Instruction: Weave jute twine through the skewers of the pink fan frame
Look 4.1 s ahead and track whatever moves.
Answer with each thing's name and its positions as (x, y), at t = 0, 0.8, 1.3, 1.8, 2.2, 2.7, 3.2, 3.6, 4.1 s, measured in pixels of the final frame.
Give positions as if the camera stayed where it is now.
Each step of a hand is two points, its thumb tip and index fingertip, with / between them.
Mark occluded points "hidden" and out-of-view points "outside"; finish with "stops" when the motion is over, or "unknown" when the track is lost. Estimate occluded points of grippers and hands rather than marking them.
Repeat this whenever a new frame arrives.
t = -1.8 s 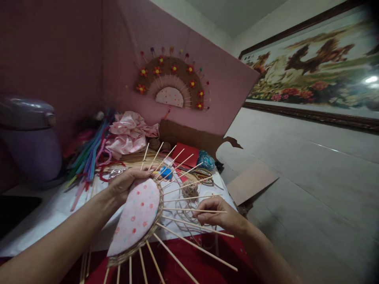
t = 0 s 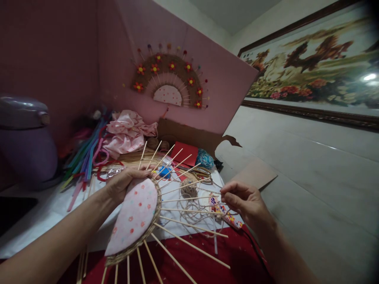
pink fan frame with skewers: (139, 213) (139, 211) (139, 212) (140, 214) (142, 215) (146, 218) stops
jute twine strand: (197, 207) (192, 212) (184, 218) (184, 217) (192, 214) (186, 208) (181, 211) stops
left hand: (152, 176)/(156, 167) (151, 175)/(154, 166) (152, 175)/(155, 165) (153, 175)/(156, 167) (155, 175)/(158, 167) (161, 179)/(162, 170) stops
right hand: (224, 194)/(223, 193) (201, 211)/(202, 208) (188, 231)/(189, 236) (180, 238)/(181, 243) (203, 197)/(202, 201) (191, 194)/(187, 196) (182, 193)/(183, 194) (183, 194)/(183, 192) (185, 192)/(181, 193)

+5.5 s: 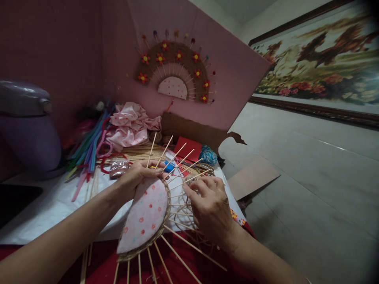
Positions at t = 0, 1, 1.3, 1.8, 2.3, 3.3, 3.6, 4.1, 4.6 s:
pink fan frame with skewers: (148, 213) (147, 212) (147, 210) (144, 207) (147, 207) (165, 196) stops
jute twine strand: (185, 208) (184, 209) (191, 210) (184, 206) (183, 205) (191, 200) (192, 200) (191, 200) (189, 201)
left hand: (164, 173)/(166, 166) (163, 173)/(164, 166) (161, 172)/(162, 164) (156, 166)/(159, 159) (157, 167)/(159, 159) (173, 182)/(172, 179) stops
right hand: (192, 196)/(182, 185) (192, 196)/(183, 186) (206, 194)/(205, 196) (200, 206)/(194, 194) (189, 204)/(185, 197) (204, 190)/(201, 191) (209, 188)/(207, 190) (204, 190)/(203, 191) (201, 189)/(200, 191)

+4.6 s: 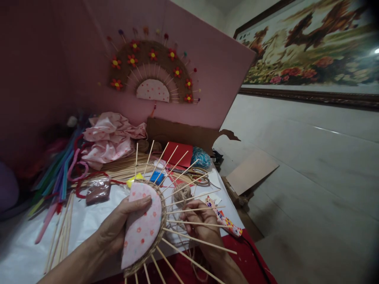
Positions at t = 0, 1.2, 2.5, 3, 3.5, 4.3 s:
jute twine strand: (178, 219) (180, 221) (180, 223) (181, 238) (187, 231) (187, 231)
floral hot glue gun: (224, 219) (224, 219) (224, 219) (224, 219) (216, 214) (216, 203)
left hand: (154, 203)/(153, 200) (154, 202)/(154, 199) (152, 201)/(151, 200) (149, 199)/(149, 196) stops
right hand: (186, 208)/(187, 208) (185, 207)/(185, 206) (195, 201)/(180, 189) (224, 179)/(217, 173) (219, 223)/(219, 206) (222, 212)/(219, 207)

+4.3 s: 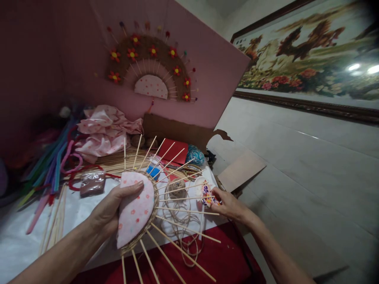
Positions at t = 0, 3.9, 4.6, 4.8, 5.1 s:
pink fan frame with skewers: (138, 207) (146, 216) stops
floral hot glue gun: (208, 196) (208, 201) (207, 187) (201, 187) (194, 190)
left hand: (144, 189)/(144, 186) (149, 188)/(148, 190) stops
right hand: (213, 205)/(211, 200) (204, 212)/(203, 220) (199, 196)/(193, 204) (192, 196)/(186, 203) (188, 201)/(178, 201)

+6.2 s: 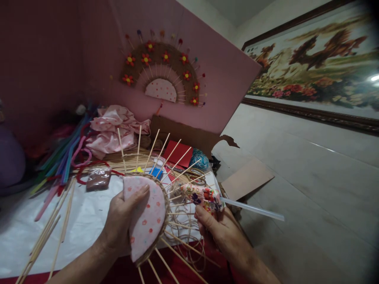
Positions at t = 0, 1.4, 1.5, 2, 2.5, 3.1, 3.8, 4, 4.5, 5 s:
pink fan frame with skewers: (148, 215) (148, 216) (148, 216) (147, 216) (138, 203) (140, 206) (137, 207) (143, 214) (147, 220) (147, 220)
jute twine strand: (185, 231) (185, 231) (185, 231) (185, 231) (185, 231) (185, 231) (185, 231) (177, 209) (177, 212) (180, 212)
floral hot glue gun: (204, 198) (204, 199) (205, 199) (220, 195) (226, 204) (233, 226) stops
left hand: (152, 190)/(149, 191) (152, 190)/(149, 191) (151, 190)/(149, 191) (150, 191)/(150, 192) (139, 182)/(139, 177) (142, 183)/(140, 183) (141, 181)/(143, 178) (149, 187)/(154, 187) (155, 193)/(161, 190) (156, 193)/(160, 191)
right hand: (197, 206)/(201, 227) (199, 207)/(195, 217) (200, 207)/(194, 213) (215, 201)/(205, 209) (226, 209)/(222, 200) (221, 208)/(216, 206) (222, 187)/(218, 194) (189, 205)/(181, 196) (176, 214)/(178, 206) (183, 208)/(185, 202)

